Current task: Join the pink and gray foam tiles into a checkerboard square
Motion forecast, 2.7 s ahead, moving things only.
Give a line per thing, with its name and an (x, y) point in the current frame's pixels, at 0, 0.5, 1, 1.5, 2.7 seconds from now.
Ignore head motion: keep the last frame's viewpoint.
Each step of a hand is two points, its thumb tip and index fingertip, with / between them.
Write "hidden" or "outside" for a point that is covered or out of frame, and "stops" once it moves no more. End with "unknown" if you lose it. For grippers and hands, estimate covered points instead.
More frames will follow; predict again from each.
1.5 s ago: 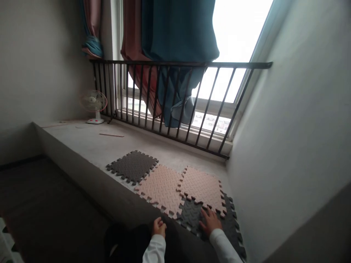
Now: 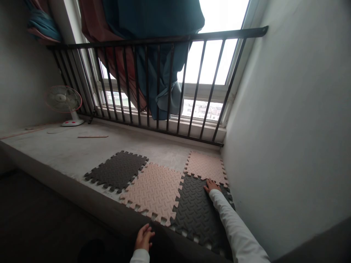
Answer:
right hand: (205, 186)/(206, 180) (200, 185)/(206, 180) (193, 182)/(195, 176) (190, 181)/(193, 177) (190, 184)/(188, 177)

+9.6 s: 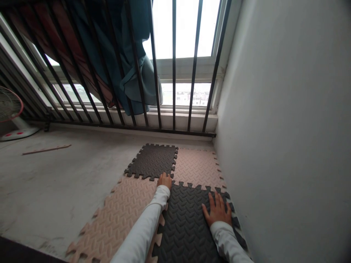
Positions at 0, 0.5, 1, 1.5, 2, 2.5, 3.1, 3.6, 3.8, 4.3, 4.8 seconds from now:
left hand: (170, 179)/(170, 176) (165, 179)/(161, 172) (147, 178)/(141, 173) (165, 175)/(160, 167) (179, 173)/(174, 167) (179, 165)/(177, 156) (183, 160)/(179, 154) (182, 156)/(180, 151) (183, 159)/(179, 152) (176, 230)/(173, 208) outside/(147, 260)

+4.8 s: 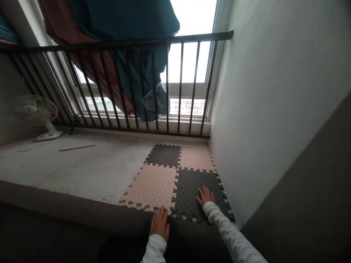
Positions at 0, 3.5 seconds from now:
left hand: (163, 225)/(167, 209) (171, 220)/(173, 219)
right hand: (199, 198)/(199, 189) (211, 200)/(213, 206)

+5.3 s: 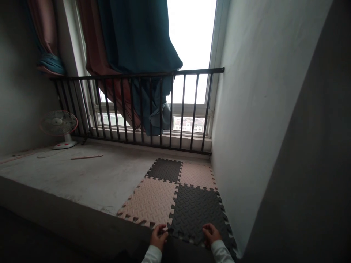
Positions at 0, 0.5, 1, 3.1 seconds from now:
left hand: (167, 231)/(165, 227) (164, 223)/(162, 222) (159, 213)/(158, 214) unknown

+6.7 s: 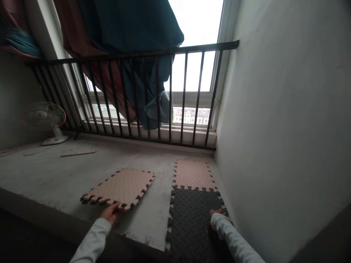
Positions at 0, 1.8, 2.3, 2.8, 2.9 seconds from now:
pink foam tile: (194, 174) (188, 161) (148, 149) (118, 195) (118, 195)
pink foam tile: (121, 187) (121, 195) (121, 195) hidden hidden

